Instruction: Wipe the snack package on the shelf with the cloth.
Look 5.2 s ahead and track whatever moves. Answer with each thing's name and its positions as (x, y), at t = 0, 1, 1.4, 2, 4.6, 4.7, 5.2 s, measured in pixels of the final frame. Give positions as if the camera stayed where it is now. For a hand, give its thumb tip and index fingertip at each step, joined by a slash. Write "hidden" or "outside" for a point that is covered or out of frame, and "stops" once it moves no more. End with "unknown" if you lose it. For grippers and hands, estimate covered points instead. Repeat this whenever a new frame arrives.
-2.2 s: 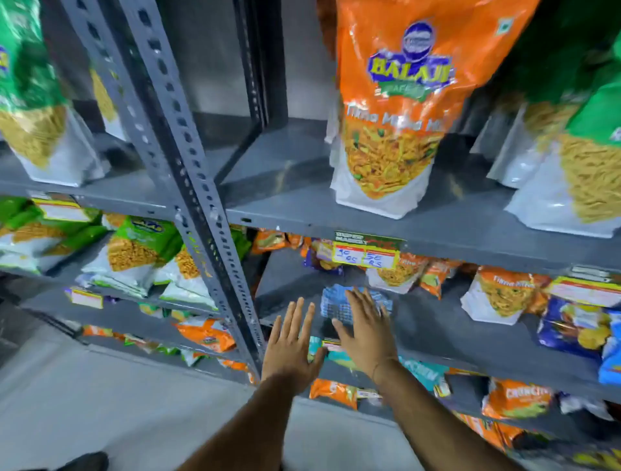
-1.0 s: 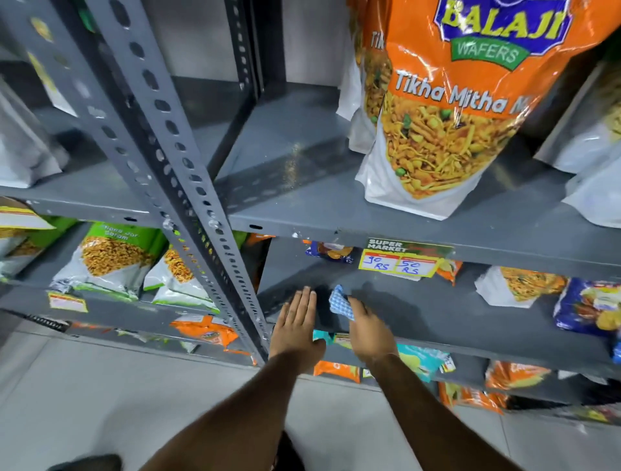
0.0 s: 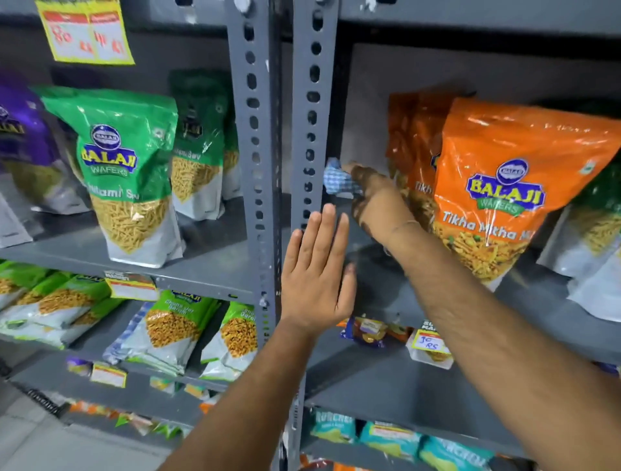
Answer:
blue checkered cloth: (340, 180) (379, 250) (333, 204) (368, 252) hidden (532, 249) (526, 263)
left hand: (344, 260)/(334, 213) (345, 264)/(332, 217) (344, 264)/(333, 218) (344, 266)/(331, 219) (418, 292)/(412, 247) stops
right hand: (351, 186)/(348, 170) (334, 264)/(324, 249) (344, 214)/(334, 204) (349, 265)/(328, 249) (479, 234)/(471, 234) (484, 251)/(468, 246) (488, 226)/(482, 223)

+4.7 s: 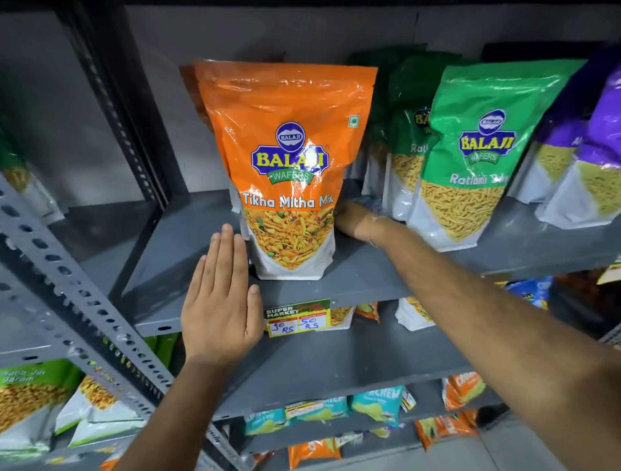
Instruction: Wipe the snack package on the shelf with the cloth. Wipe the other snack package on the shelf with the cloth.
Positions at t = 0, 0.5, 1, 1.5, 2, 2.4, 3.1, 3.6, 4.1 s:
blue checkered cloth: (369, 204) (363, 219) (358, 234) (361, 246) (368, 255) (373, 262) (392, 279) (450, 278) (582, 191)
left hand: (248, 284)/(230, 238) (248, 283)/(229, 239) (249, 283)/(231, 239) (272, 285)/(228, 234) (280, 280)/(215, 233) (284, 279)/(211, 232) (277, 279)/(214, 235) (285, 291)/(241, 242) (415, 245)/(392, 205)
right hand: (327, 217)/(318, 214) (321, 192)/(321, 189) (354, 250)/(342, 242) (374, 255)/(355, 249) (324, 211)/(319, 213) (381, 280)/(354, 266) (406, 303)/(366, 276) (471, 278)/(440, 256) (592, 198)/(586, 170)

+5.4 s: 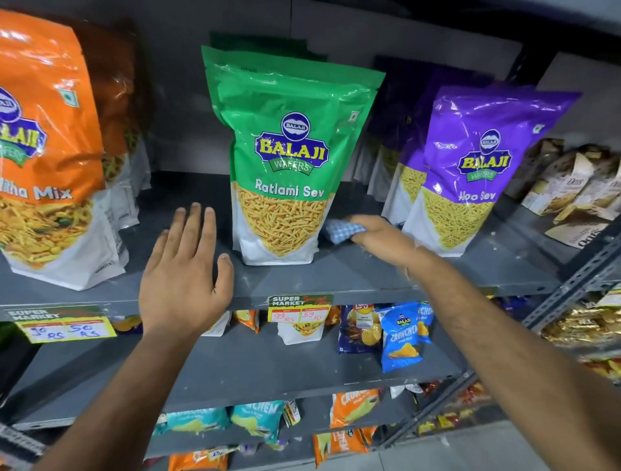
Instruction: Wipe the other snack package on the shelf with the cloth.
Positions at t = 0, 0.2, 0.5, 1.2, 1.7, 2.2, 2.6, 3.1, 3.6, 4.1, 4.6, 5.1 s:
blue checkered cloth: (343, 230) (338, 220) (357, 246) (347, 233) (402, 277) (393, 299) (446, 297) (568, 239) (469, 175) (487, 225) (483, 211) (544, 279)
left hand: (218, 254)/(199, 210) (221, 254)/(203, 210) (225, 255)/(206, 210) (235, 262)/(211, 217) (237, 264)/(214, 217) (234, 267)/(214, 216) (249, 280)/(225, 216) (415, 260)/(396, 220) (407, 261)/(387, 225) (413, 258)/(391, 224) stops
right hand: (351, 236)/(335, 233) (339, 229)/(322, 216) (357, 260)/(336, 244) (351, 246)/(328, 238) (429, 278)/(382, 260) (421, 319)/(377, 299) (459, 288)/(433, 262) (582, 230)/(574, 208) (479, 187)/(460, 176) (489, 235)/(465, 229) (502, 222)/(474, 212) (570, 293)/(531, 278)

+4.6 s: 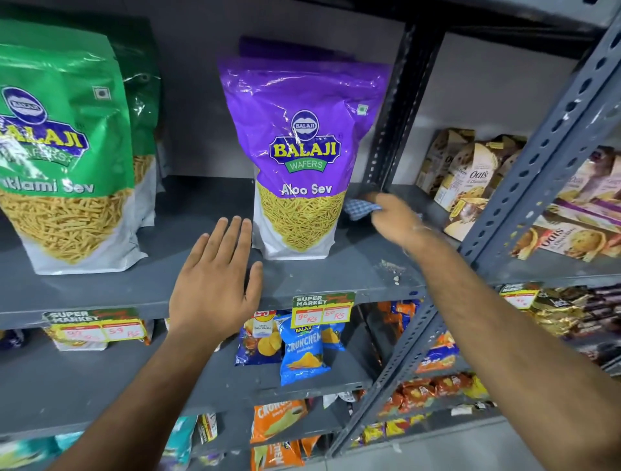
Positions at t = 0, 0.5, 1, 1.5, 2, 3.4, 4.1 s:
blue checkered cloth: (360, 207) (394, 284) (372, 243) (380, 227) (410, 279) (170, 385) outside
left hand: (253, 261)/(238, 222) (252, 261)/(237, 221) (251, 260)/(236, 221) (252, 260)/(238, 221) (251, 260)/(236, 219) (149, 409)/(154, 363) outside
right hand: (378, 219)/(352, 209) (424, 300)/(378, 283) (383, 265)/(352, 244) (406, 240)/(373, 217) (427, 273)/(398, 242) (205, 409)/(130, 370) outside

